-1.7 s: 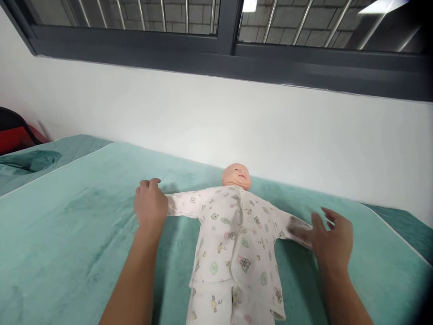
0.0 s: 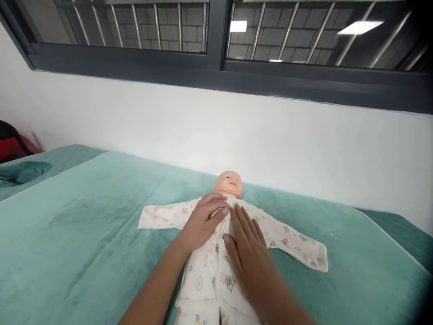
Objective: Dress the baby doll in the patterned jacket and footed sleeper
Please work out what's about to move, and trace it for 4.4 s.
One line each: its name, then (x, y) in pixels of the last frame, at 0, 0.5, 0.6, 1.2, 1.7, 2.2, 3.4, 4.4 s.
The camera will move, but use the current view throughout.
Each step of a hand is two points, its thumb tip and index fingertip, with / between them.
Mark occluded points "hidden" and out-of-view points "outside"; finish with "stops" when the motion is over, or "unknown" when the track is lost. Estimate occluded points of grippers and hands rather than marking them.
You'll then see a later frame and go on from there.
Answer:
white patterned baby jacket: (222, 248) (224, 244) (224, 244) (227, 246) (226, 248) (232, 243) stops
white patterned baby pants: (206, 315) (206, 315) (206, 315) (206, 315) (206, 315) outside outside outside
left hand: (226, 209)/(234, 209) (208, 197)/(209, 211) (206, 196)/(207, 210) (204, 195)/(206, 208) (227, 227)/(238, 234) outside unknown
right hand: (226, 240)/(228, 208) (217, 285)/(209, 260) (219, 277)/(210, 263) (215, 288)/(199, 277) (228, 286)/(219, 288) outside/(265, 280) unknown

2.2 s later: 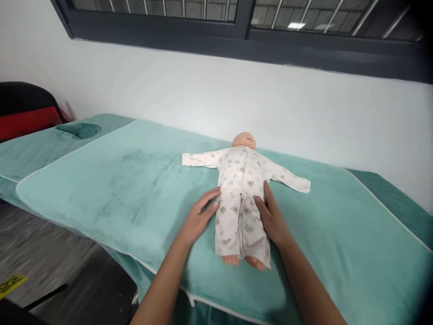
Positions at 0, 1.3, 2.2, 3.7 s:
white patterned baby pants: (242, 226) (248, 233) (237, 223) (237, 223)
left hand: (218, 202)/(224, 194) (231, 265)/(240, 275) (225, 188)/(224, 173) (202, 174)/(190, 163)
right hand: (257, 199)/(265, 181) (270, 284)/(276, 284) (263, 190)/(261, 181) (309, 189)/(317, 184)

